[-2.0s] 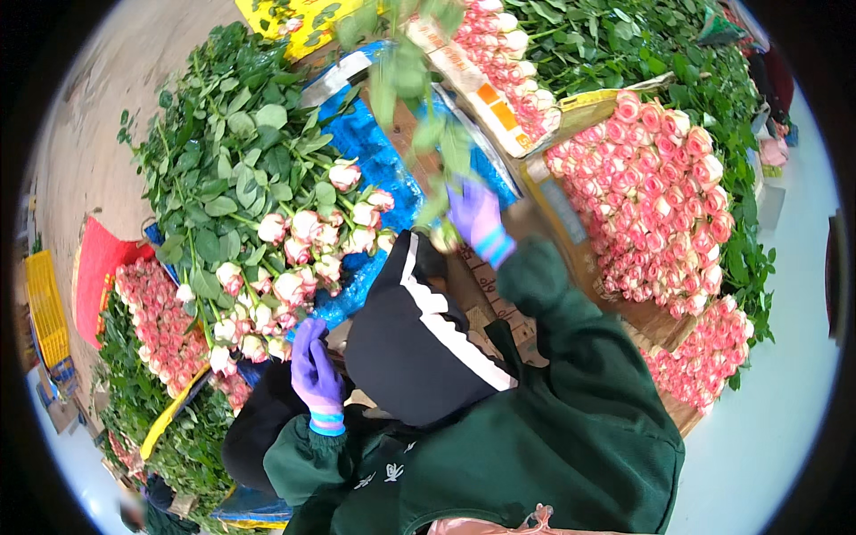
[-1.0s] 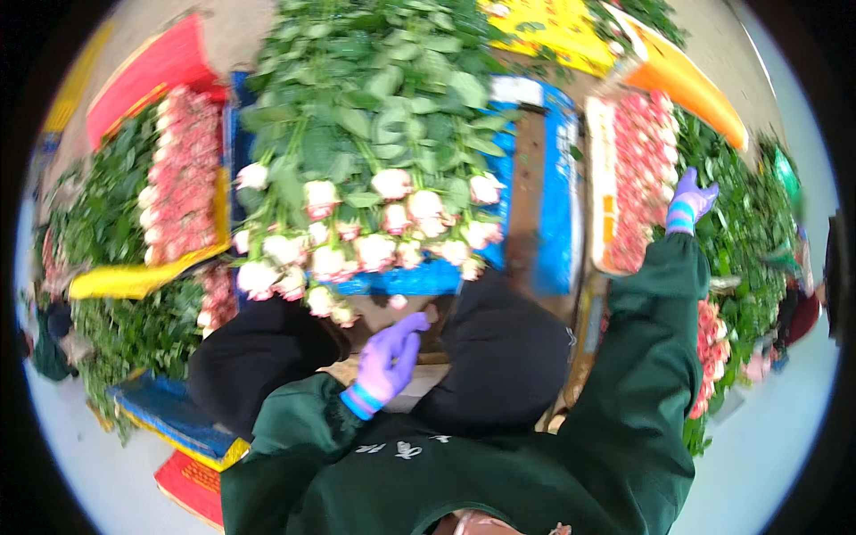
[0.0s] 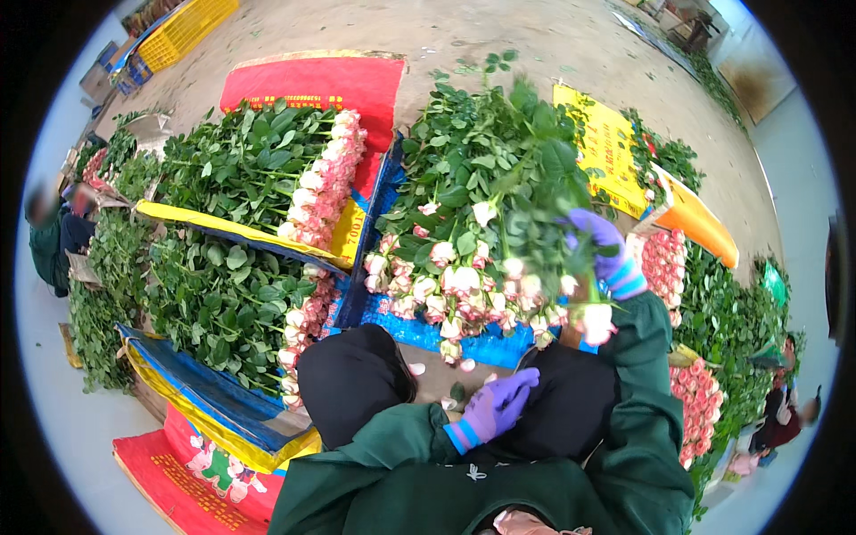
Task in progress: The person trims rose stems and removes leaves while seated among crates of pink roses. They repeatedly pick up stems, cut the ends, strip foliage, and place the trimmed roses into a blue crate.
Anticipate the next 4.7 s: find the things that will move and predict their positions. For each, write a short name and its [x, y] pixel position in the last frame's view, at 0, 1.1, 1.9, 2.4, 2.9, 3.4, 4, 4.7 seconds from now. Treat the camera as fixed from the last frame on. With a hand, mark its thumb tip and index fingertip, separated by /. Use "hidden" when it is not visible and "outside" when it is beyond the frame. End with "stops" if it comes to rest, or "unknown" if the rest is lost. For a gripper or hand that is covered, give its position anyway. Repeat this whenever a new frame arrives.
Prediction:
pink rose with long leafy stem: [555, 214] [582, 223] [572, 146] [432, 96] [364, 120] [368, 106] [455, 147] [490, 146]
pale pink rose with leafy stem: hidden hidden [628, 246] [558, 218] [478, 183] [527, 160] [701, 336] [598, 232]
left hand: [526, 387]/[533, 371] [474, 360]/[476, 344] [566, 233]/[564, 225] [464, 197]/[466, 186] [407, 211]/[415, 209] [408, 185]/[418, 181] [458, 238]/[461, 231] [494, 236]/[497, 239]
right hand: [571, 221]/[558, 221] [589, 240]/[593, 234] [560, 264]/[562, 239] [557, 219]/[550, 223] [408, 174]/[414, 171] [489, 146]/[486, 155] [699, 348]/[688, 315] [600, 275]/[590, 247]

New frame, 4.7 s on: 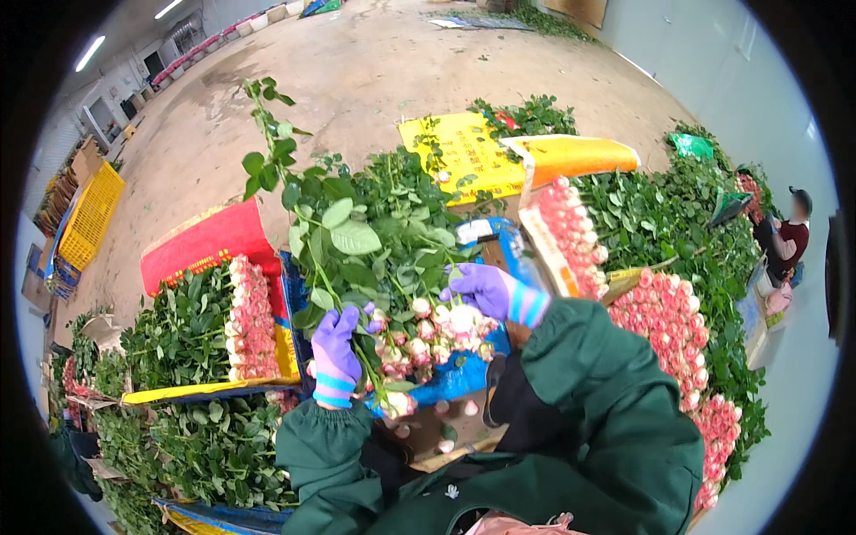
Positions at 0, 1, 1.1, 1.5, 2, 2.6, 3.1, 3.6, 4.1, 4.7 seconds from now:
pink rose with long leafy stem: [310, 247] [337, 235] [343, 241] [394, 279] [416, 349] [539, 318] [538, 301] [521, 315] [524, 324] [521, 325]
pale pink rose with leafy stem: [425, 254] [403, 247] hidden hidden hidden hidden hidden hidden hidden hidden
left hand: [350, 310]/[357, 310] [374, 305]/[376, 307] [383, 303]/[384, 309] [371, 338]/[362, 326] [387, 412]/[391, 385] [493, 430]/[507, 398] [396, 396]/[389, 376] [412, 393]/[409, 377] [411, 398]/[408, 381] [417, 401]/[412, 388]
right hand: [454, 284]/[442, 264] [390, 344]/[394, 339] [384, 343]/[392, 347] [419, 367]/[424, 355] [443, 347]/[420, 314] [500, 298]/[502, 300] [543, 364]/[548, 354] [529, 372]/[532, 370] [530, 377]/[534, 377] [525, 380]/[529, 378]

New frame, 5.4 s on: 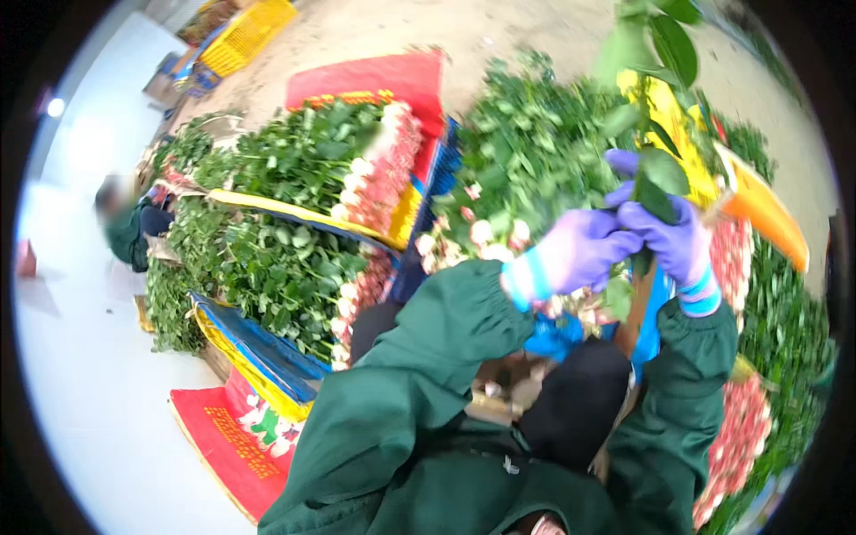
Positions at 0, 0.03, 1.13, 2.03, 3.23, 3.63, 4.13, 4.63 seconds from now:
pink rose with long leafy stem: [642, 147] [614, 117] [314, 131] [292, 150] hidden hidden hidden hidden
large cream-pink rose with broad leaves: hidden hidden [568, 199] [582, 210] [729, 269] [727, 264] [712, 256] [686, 239]
left hand: [629, 246]/[626, 249] [608, 229]/[609, 232] [348, 133]/[339, 131] [502, 202]/[498, 184] [521, 197]/[514, 178] [528, 200]/[519, 181] [536, 200]/[531, 184] [583, 267]/[612, 250]
right hand: [624, 212]/[614, 189] [603, 198]/[593, 171] [553, 210]/[570, 205] [554, 252]/[559, 257] [755, 300]/[736, 284] [749, 300]/[728, 281] [733, 298]/[707, 270] [708, 291]/[679, 258]

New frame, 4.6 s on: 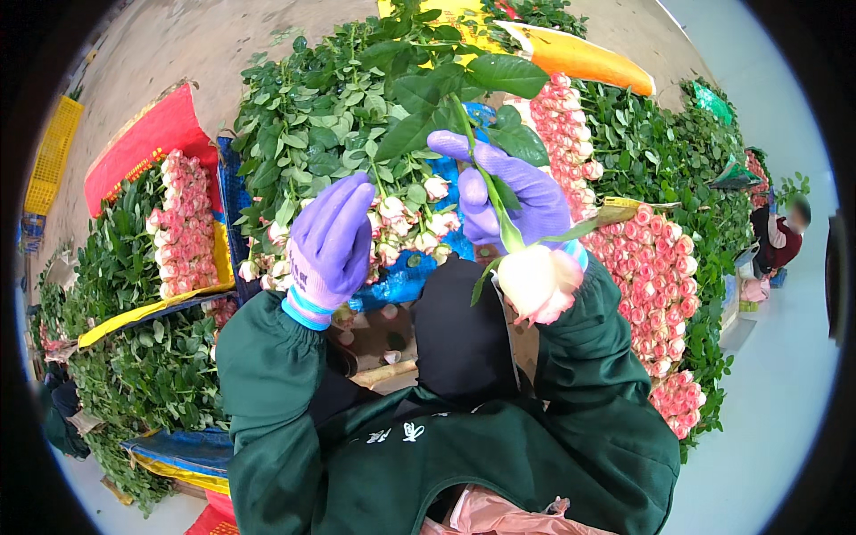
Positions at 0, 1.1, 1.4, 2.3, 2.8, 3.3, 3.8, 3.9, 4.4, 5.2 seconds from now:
large cream-pink rose with broad leaves: [461, 120] [499, 3] [499, 3] [499, 3] [499, 3] hidden hidden hidden hidden hidden
pink and white rose with leafy stem: hidden hidden [331, 145] [311, 135] [259, 201] [449, 160] [492, 189] [492, 196] [488, 214] [489, 229]
left hand: [353, 214]/[366, 182] [265, 197]/[256, 164] [188, 200]/[172, 180] [183, 215]/[175, 194] [195, 211]/[192, 190] [236, 185]/[232, 165] [263, 217]/[257, 193] [265, 216]/[258, 192] [272, 206]/[267, 183] [265, 214]/[257, 193]
right hand: [498, 157]/[446, 144] [424, 78]/[416, 65] [342, 158]/[346, 157] [373, 201]/[401, 191] [347, 195]/[346, 201] [452, 138]/[426, 153] [508, 255]/[513, 250] [507, 272]/[513, 266] [505, 290]/[511, 290] [494, 298]/[500, 302]

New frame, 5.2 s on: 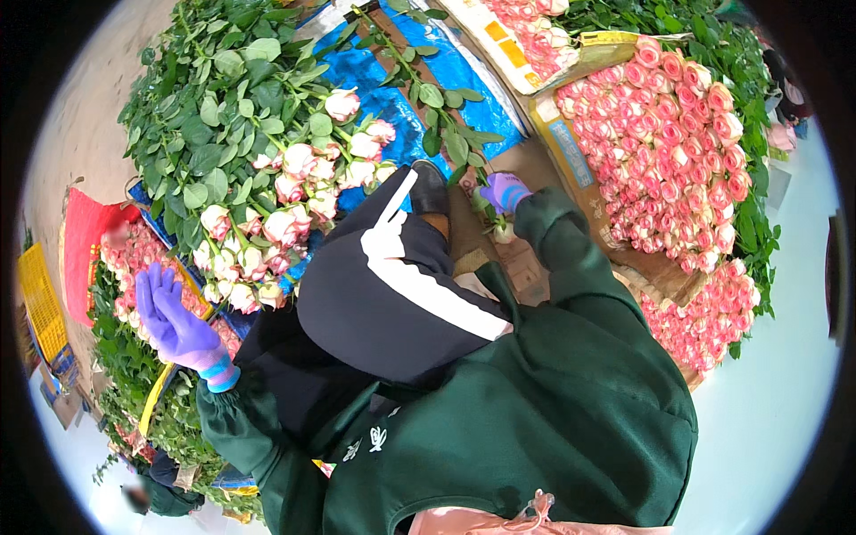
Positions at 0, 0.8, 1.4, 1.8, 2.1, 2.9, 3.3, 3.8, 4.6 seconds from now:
pink and white rose with leafy stem: [441, 114] [60, 396] [105, 342] [111, 330] [108, 366] [108, 366] hidden hidden hidden
pink-tipped rose with leafy stem: hidden hidden hidden [185, 179] [190, 168] [179, 250] [129, 288] [86, 314] [425, 82]
left hand: [159, 291]/[144, 273] [123, 323]/[127, 309] [121, 293]/[126, 299] [145, 284]/[133, 289] [111, 314]/[104, 319] [130, 317]/[117, 300] [201, 366]/[134, 352] [172, 365]/[128, 375] [119, 295]/[112, 275]
right hand: [481, 189]/[491, 190] [118, 308]/[89, 292] [206, 171]/[195, 152] [200, 198]/[191, 160] [206, 185]/[195, 148] [210, 273]/[206, 278] [191, 349]/[144, 295] [83, 287]/[105, 296] [479, 164]/[487, 155]

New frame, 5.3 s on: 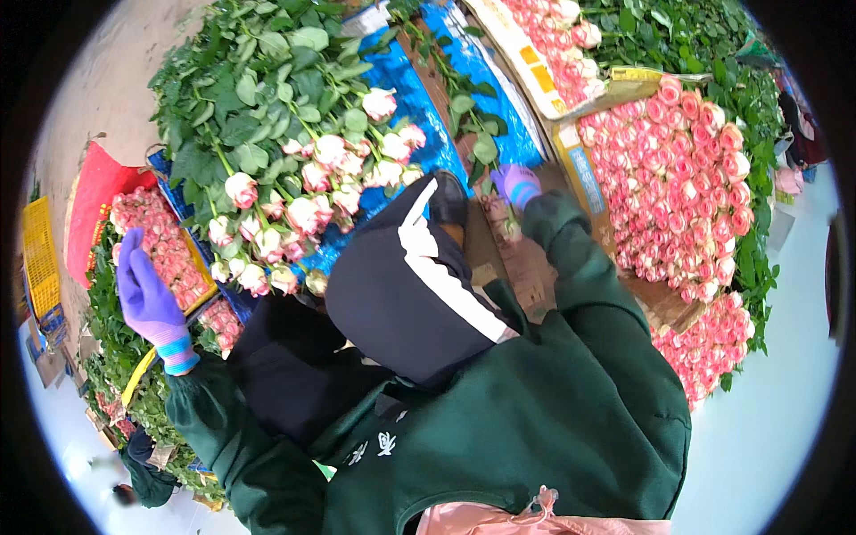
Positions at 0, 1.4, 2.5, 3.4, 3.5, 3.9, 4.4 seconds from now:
pink-tipped rose with leafy stem: [461, 114] [663, 65] hidden hidden hidden hidden hidden
pink rose with dense leaves: hidden hidden [215, 131] [213, 182] [190, 201] [178, 137] [183, 132]
left hand: [136, 254]/[132, 235] [164, 234]/[160, 219] [145, 248]/[140, 235] [147, 246]/[145, 232] [149, 252]/[144, 237] [139, 270]/[137, 253] [191, 373]/[170, 313]
right hand: [492, 171]/[501, 175] [613, 57]/[625, 62] [225, 158]/[220, 125] [241, 211]/[254, 222] [225, 230]/[245, 244] [270, 254]/[275, 219] [204, 181]/[177, 161]

